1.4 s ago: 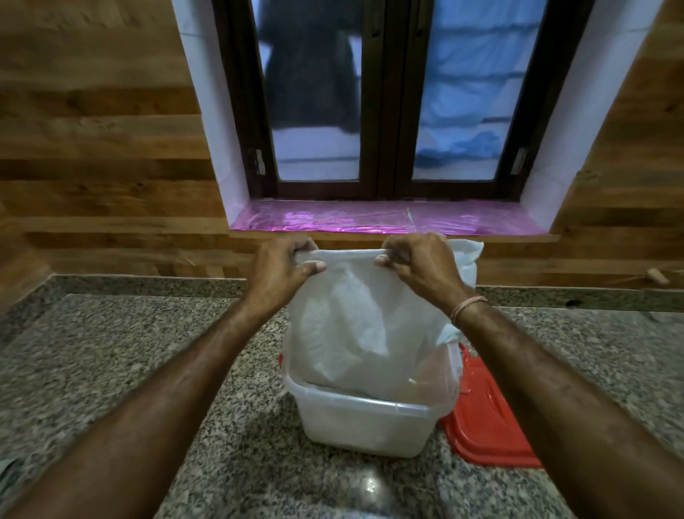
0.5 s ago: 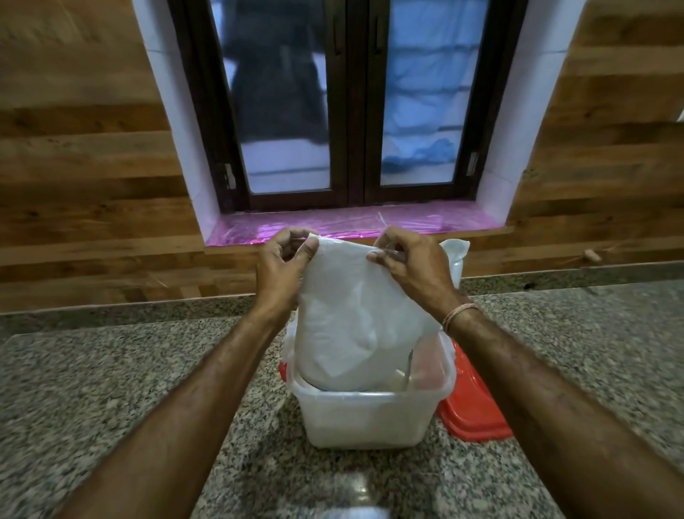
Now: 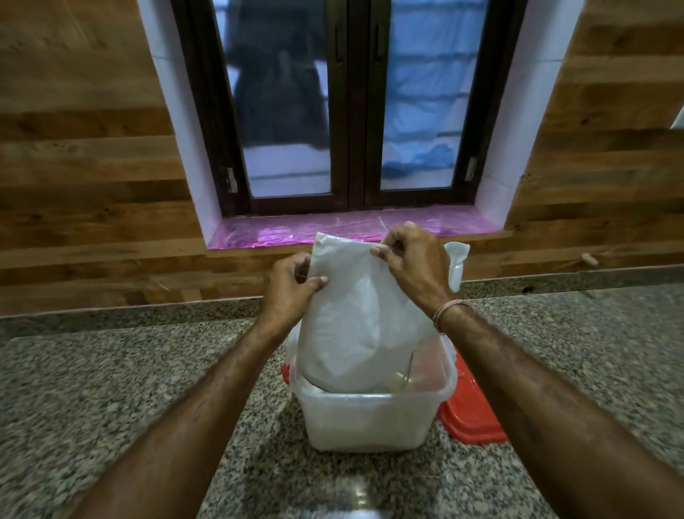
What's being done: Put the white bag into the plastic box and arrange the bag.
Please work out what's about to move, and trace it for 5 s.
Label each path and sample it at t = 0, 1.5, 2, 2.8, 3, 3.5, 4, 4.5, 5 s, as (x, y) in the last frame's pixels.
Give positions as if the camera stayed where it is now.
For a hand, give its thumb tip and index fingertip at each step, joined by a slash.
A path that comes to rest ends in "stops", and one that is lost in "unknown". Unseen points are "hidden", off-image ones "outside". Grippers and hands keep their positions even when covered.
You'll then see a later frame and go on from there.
white plastic bag: (363, 314) (387, 328) (384, 327) (379, 311) (373, 313) (375, 298) (362, 289) (370, 288) (358, 276)
left hand: (326, 279)/(326, 269) (332, 299)/(322, 276) (310, 301)/(309, 306) (317, 324)/(302, 316) (301, 308)/(286, 302) (318, 326)/(306, 322) (303, 305)/(294, 301) (309, 319)/(305, 308) (286, 312)/(281, 306)
right hand: (371, 247)/(386, 251) (366, 266)/(381, 266) (397, 282)/(395, 259) (432, 272)/(425, 267) (421, 309)/(414, 291) (427, 300)/(419, 291) (419, 309)/(412, 293) (419, 297)/(411, 282) (422, 289)/(415, 276)

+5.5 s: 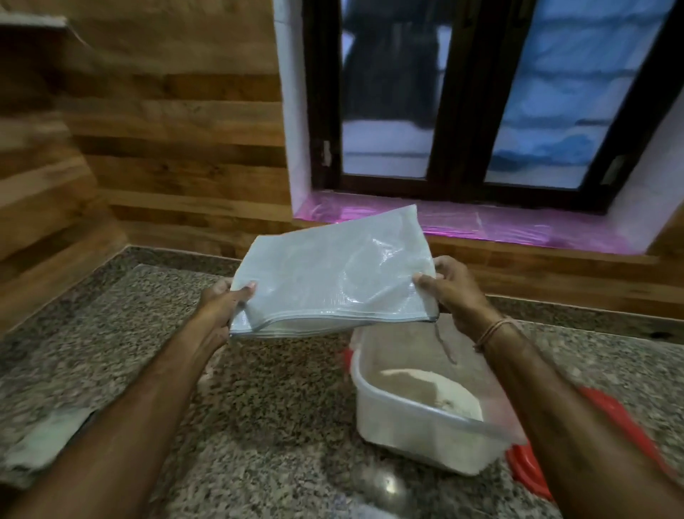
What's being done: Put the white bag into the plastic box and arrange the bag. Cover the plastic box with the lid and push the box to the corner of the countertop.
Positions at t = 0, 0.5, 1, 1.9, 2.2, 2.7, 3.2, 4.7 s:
white plastic bag: (337, 275) (239, 383) (238, 405) (211, 394) stops
translucent plastic box: (427, 401) (427, 401) (427, 401) (427, 401) (417, 371) (417, 373) (418, 375) (430, 433)
red plastic lid: (593, 439) (593, 439) (593, 439) (593, 439) (559, 438) (539, 433) (602, 402) (440, 357)
left hand: (256, 285)/(251, 284) (154, 401)/(140, 405) (173, 408)/(149, 395) (555, 361)/(507, 308) (572, 387)/(534, 330) (566, 371)/(521, 316) (564, 367)/(521, 317) (394, 320)/(374, 310)
right hand: (417, 278)/(422, 272) (291, 369)/(304, 363) (299, 398)/(307, 381) (579, 352)/(594, 339) (614, 430)/(644, 423) (604, 433)/(630, 447) outside (509, 343)/(521, 349)

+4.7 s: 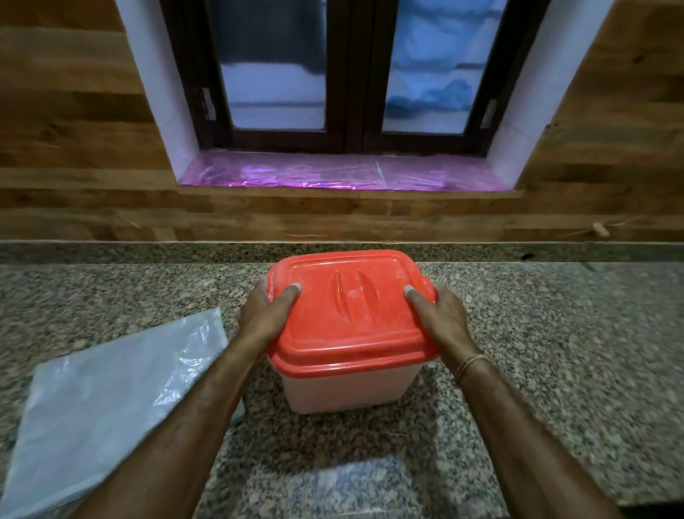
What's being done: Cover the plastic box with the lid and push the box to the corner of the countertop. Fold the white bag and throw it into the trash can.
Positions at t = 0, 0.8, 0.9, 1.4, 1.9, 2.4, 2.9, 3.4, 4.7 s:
white plastic bag: (115, 405) (115, 405) (115, 405) (115, 405) (115, 405) (115, 405) (115, 405) (152, 396) (249, 422)
translucent plastic box: (348, 380) (349, 384) (349, 385) (350, 385) (354, 288) (346, 279) (343, 272) stops
red plastic lid: (351, 308) (354, 310) (354, 310) (351, 312) (353, 232) (344, 226) (347, 221) stops
left hand: (298, 280)/(280, 274) (293, 292)/(257, 293) (290, 291)/(260, 291) (294, 290)/(272, 302) (312, 209)/(297, 230) (302, 206)/(290, 225) (268, 245)/(235, 246) (73, 437)/outside (167, 416)/(151, 426)
right hand: (407, 284)/(420, 288) (408, 290)/(419, 294) (410, 288)/(422, 286) (406, 286)/(416, 297) (399, 212)/(411, 232) (385, 205)/(397, 226) (365, 225)/(391, 211) (190, 409)/(228, 388) (285, 414)/(288, 412)

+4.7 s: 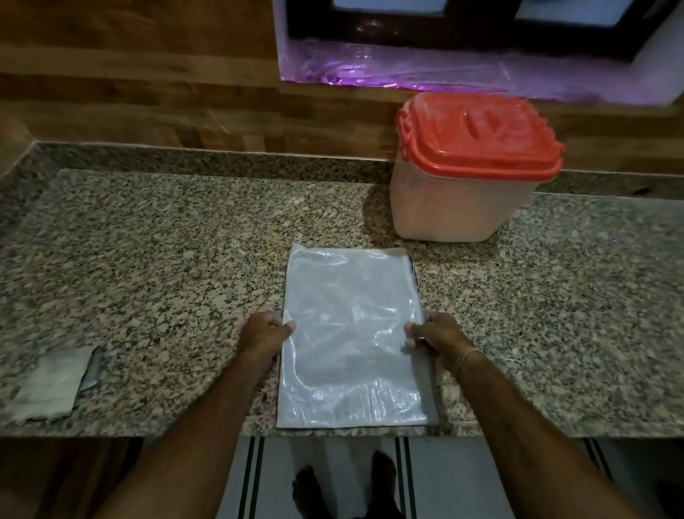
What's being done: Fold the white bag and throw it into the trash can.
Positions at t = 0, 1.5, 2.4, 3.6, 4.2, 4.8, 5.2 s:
white plastic bag: (353, 337) (349, 335) (354, 343) (375, 346) (361, 329) (296, 365) outside
left hand: (293, 326)/(283, 333) (320, 359)/(286, 324) (283, 337)/(276, 335) (345, 335)/(334, 340) (334, 322)/(326, 338) (262, 394)/(260, 399) outside
right hand: (406, 333)/(410, 331) (408, 315)/(432, 328) (382, 276)/(387, 289) (412, 337)/(404, 325) (403, 291)/(403, 306) (341, 357)/(346, 370) outside

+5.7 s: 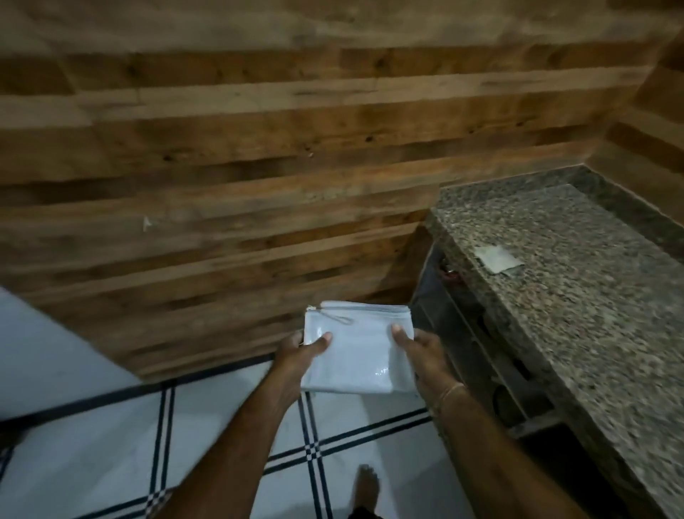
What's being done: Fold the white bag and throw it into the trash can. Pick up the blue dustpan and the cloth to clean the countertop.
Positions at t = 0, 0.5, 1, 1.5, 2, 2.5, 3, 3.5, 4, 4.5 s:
white plastic bag: (358, 348) (313, 363) (303, 360) (294, 356) (315, 357) (331, 356) stops
blue dustpan: (323, 339) (323, 339) (323, 339) (354, 355) (367, 371) (381, 348) (459, 327) (569, 343) (623, 355) (603, 368)
left hand: (330, 335)/(326, 335) (294, 342)/(290, 347) (291, 348)/(288, 352) (286, 346)/(283, 351) (306, 347)/(302, 352) (345, 326)/(338, 317) (441, 284)/(432, 270) (510, 268)/(498, 253) (500, 264)/(508, 252) (503, 264)/(510, 255)
right hand: (390, 327)/(386, 337) (351, 333)/(351, 340) (323, 368)/(338, 375) (351, 376)/(353, 386) (374, 387)/(376, 403) (385, 369)/(383, 379) (477, 353)/(465, 385) (586, 385)/(574, 410) (621, 383)/(595, 403) (589, 400)/(564, 409)

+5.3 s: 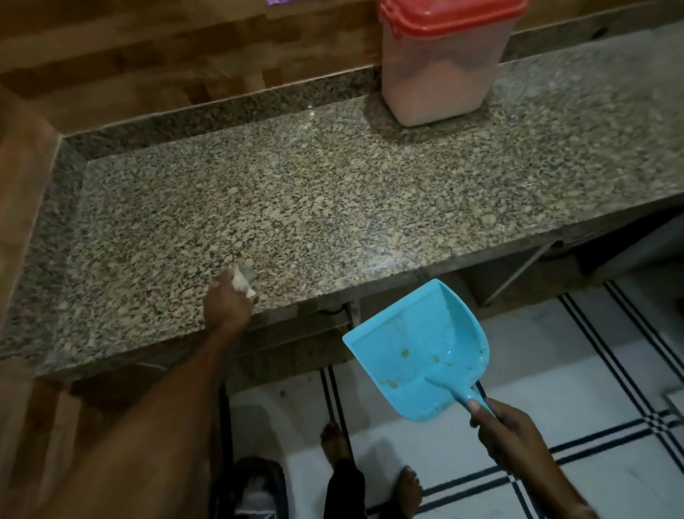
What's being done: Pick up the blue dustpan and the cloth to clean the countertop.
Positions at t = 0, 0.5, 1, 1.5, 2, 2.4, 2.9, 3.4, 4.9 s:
blue dustpan: (419, 351) (437, 339) (450, 313) (442, 296) (457, 296) (471, 292) (497, 288) (526, 278) (552, 274)
small pale cloth: (242, 282) (284, 269) (335, 237) (387, 205) (431, 190) (397, 148) (422, 152) (411, 183) (454, 195)
left hand: (238, 289)/(228, 275) (293, 280)/(279, 267) (342, 248)/(331, 234) (384, 210)/(382, 192) (424, 196)/(430, 176) (395, 149)/(387, 141) (424, 154)/(418, 145) (428, 191)/(419, 186) (463, 194)/(447, 188)
right hand: (472, 400)/(480, 433) (481, 378)/(480, 400) (488, 341)/(482, 358) (465, 324)/(467, 342) (470, 316)/(465, 333) (485, 314)/(479, 330) (517, 313)/(508, 328) (556, 309)/(556, 330) (586, 308)/(578, 322)

